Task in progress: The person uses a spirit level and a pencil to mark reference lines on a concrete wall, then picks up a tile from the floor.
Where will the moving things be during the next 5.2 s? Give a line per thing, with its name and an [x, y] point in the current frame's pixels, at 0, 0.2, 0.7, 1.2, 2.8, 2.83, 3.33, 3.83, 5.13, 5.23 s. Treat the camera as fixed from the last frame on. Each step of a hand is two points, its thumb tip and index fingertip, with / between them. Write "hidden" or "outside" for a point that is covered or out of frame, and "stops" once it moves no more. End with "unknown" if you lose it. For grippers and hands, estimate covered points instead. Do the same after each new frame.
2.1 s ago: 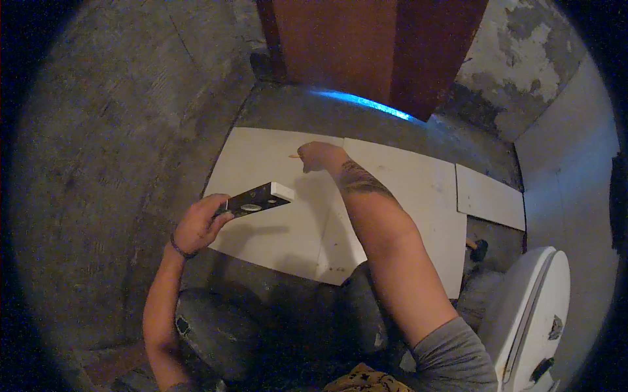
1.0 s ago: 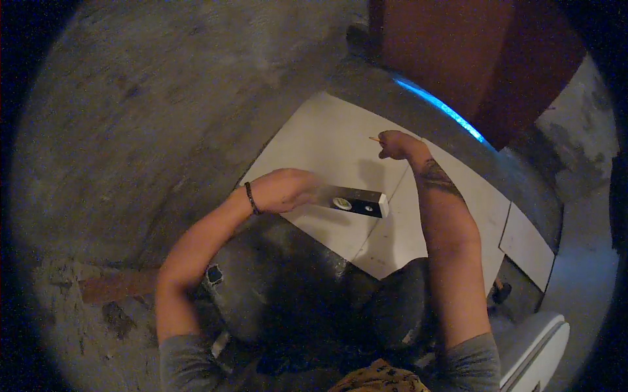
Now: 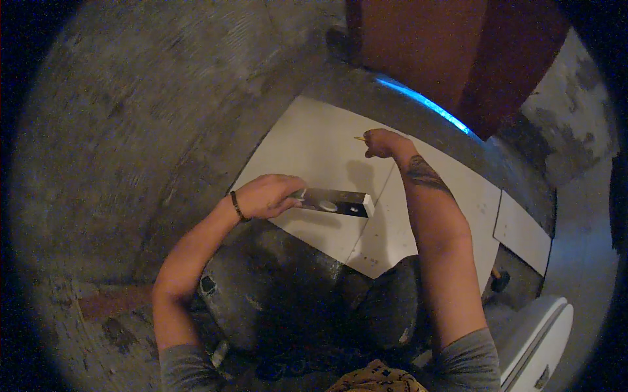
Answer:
black spirit level: [323, 200] [324, 197] [325, 201] [320, 209] [191, 212] [181, 219] [196, 203] [196, 196] [195, 203] [196, 197]
yellow pencil: [360, 138] [363, 129] hidden hidden [237, 216] [236, 217] [247, 201] [245, 202] [243, 206] [242, 200]
left hand: [298, 202]/[302, 189] [300, 198]/[304, 185] [301, 203]/[304, 192] [297, 208]/[301, 193] [198, 206]/[196, 206] [197, 207]/[195, 206] [201, 202]/[198, 207] [178, 189]/[164, 183] [175, 192]/[160, 182] [170, 192]/[155, 182]

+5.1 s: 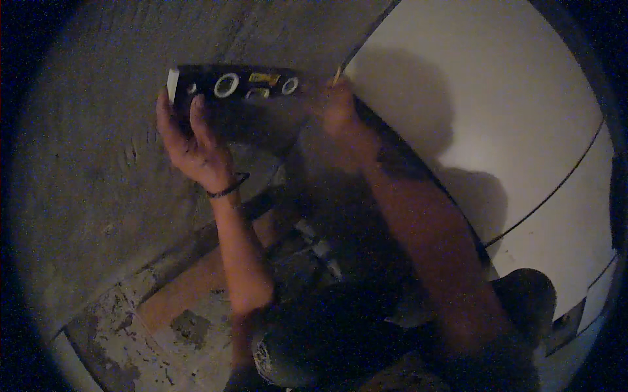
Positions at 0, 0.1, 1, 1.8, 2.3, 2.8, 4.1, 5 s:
black spirit level: [250, 86] [251, 77] [230, 72] [230, 67] [231, 69] [227, 69] [236, 72] [224, 62]
yellow pencil: [338, 75] [338, 69] [317, 61] [317, 60] [318, 61] hidden [536, 61] [491, 218]
left hand: [198, 95]/[165, 87] [190, 96]/[157, 89] [189, 85]/[155, 80] [182, 81]/[149, 75] [186, 82]/[150, 76] [190, 83]/[158, 96] [256, 69]/[245, 72] [234, 63]/[232, 73]
right hand: [306, 82]/[327, 70] [298, 80]/[315, 72] [291, 71]/[303, 70] [291, 66]/[306, 64] [290, 66]/[307, 62] [287, 69]/[297, 70] [530, 71]/[531, 71] [493, 223]/[493, 230]

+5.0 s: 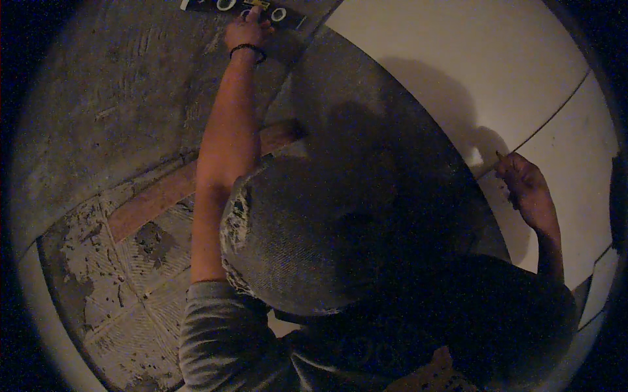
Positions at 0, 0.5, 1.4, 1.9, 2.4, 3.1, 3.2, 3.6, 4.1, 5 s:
black spirit level: [245, 9] [244, 8] [221, 62] [214, 73] [221, 70] [234, 43] [230, 44] [232, 38] [234, 38] [225, 49]
yellow pencil: [500, 157] [499, 155] [297, 43] [277, 54] [288, 49] [299, 29] [292, 40] [299, 36] [308, 32] [303, 44]
left hand: [254, 9]/[251, 20] [256, 6]/[247, 32] [237, 60]/[233, 71] [237, 65]/[235, 75] [233, 70]/[229, 83] [239, 47]/[235, 60] [245, 42]/[241, 56] [242, 40]/[235, 53] [239, 43]/[232, 53] [235, 47]/[233, 60]
right hand: [503, 161]/[504, 174] [505, 160]/[503, 167] [292, 46]/[294, 48] [286, 51]/[288, 53] [290, 55]/[290, 51] [288, 41]/[287, 36] [290, 47]/[289, 41] [293, 78]/[293, 76] [296, 48]/[293, 40] [284, 38]/[284, 45]

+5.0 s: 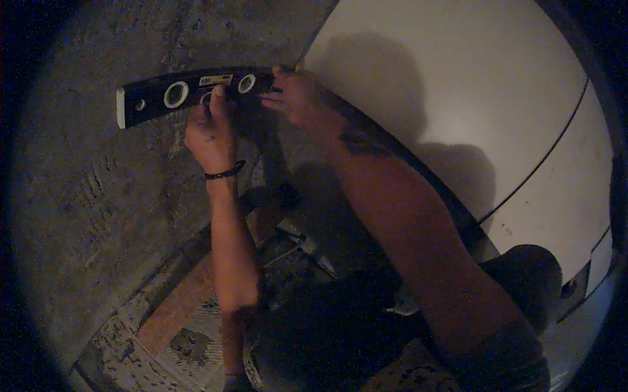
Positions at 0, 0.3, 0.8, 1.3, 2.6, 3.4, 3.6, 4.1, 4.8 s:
black spirit level: [203, 88] [206, 85] [202, 94] [214, 71] [222, 72] stops
yellow pencil: [297, 69] [301, 66] [296, 71] [301, 58] [311, 57] stops
left hand: [221, 87]/[218, 102] [221, 86]/[220, 97] [219, 92]/[219, 101] [234, 71]/[230, 84] [243, 73]/[240, 84] stops
right hand: [275, 63]/[273, 71] [278, 62]/[274, 70] [274, 64]/[275, 74] [268, 88]/[276, 57] [284, 56]/[287, 61] stops

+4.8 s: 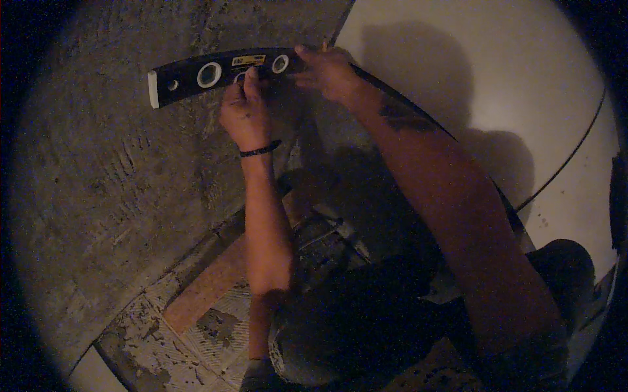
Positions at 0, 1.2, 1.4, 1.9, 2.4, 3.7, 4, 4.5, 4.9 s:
black spirit level: [235, 69] [223, 63] [221, 70] [208, 79] [193, 95] [205, 82] [215, 86] [217, 78] [217, 79]
yellow pencil: [325, 46] [306, 41] [307, 43] [310, 47] [291, 50] [316, 63] [316, 51] [309, 56] [313, 59]
left hand: [254, 67]/[253, 80] [248, 59]/[244, 75] [233, 70]/[229, 85] [222, 77]/[216, 88] [209, 85]/[208, 97] [204, 90]/[204, 101] [207, 95]/[211, 104] [203, 87]/[210, 102] [204, 88]/[212, 107]
right hand: [296, 46]/[305, 52] [294, 41]/[292, 55] [292, 47]/[297, 53] [296, 50]/[300, 65] [297, 47]/[301, 58] [318, 64]/[326, 67] [317, 50]/[321, 55] [310, 53]/[316, 60] [316, 55]/[320, 62]

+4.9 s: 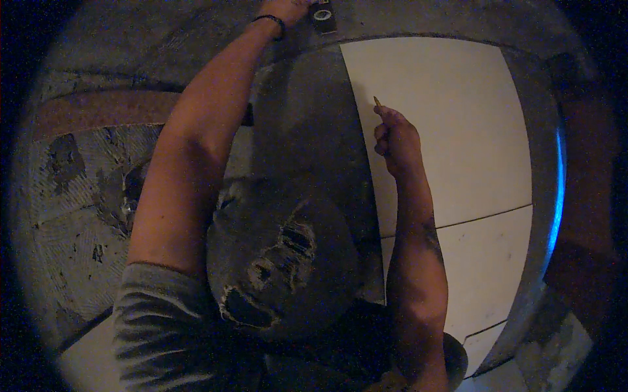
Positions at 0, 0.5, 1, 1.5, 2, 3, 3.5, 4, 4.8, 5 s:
black spirit level: [323, 10] [330, 6] outside outside [339, 9] [329, 22] [308, 19] [306, 12] [310, 13] [301, 13]
yellow pencil: [378, 103] [378, 96] [378, 34] [397, 25] [373, 40] [363, 46] hidden hidden [361, 56] hidden
left hand: outside/[287, 13] outside/[300, 4] outside/[300, 3] outside/[325, 1] [342, 16]/[322, 18] [336, 30]/[316, 30] [324, 24]/[303, 29] [321, 18]/[302, 24] [326, 20]/[304, 24] [319, 20]/[297, 25]
right hand: [384, 106]/[376, 108] [385, 100]/[377, 103] [378, 39]/[375, 45] [370, 24]/[374, 22] [355, 50]/[354, 48] [356, 52]/[360, 45] [354, 50]/[341, 47] [350, 42]/[339, 43] [343, 42]/[341, 44] [344, 45]/[334, 44]

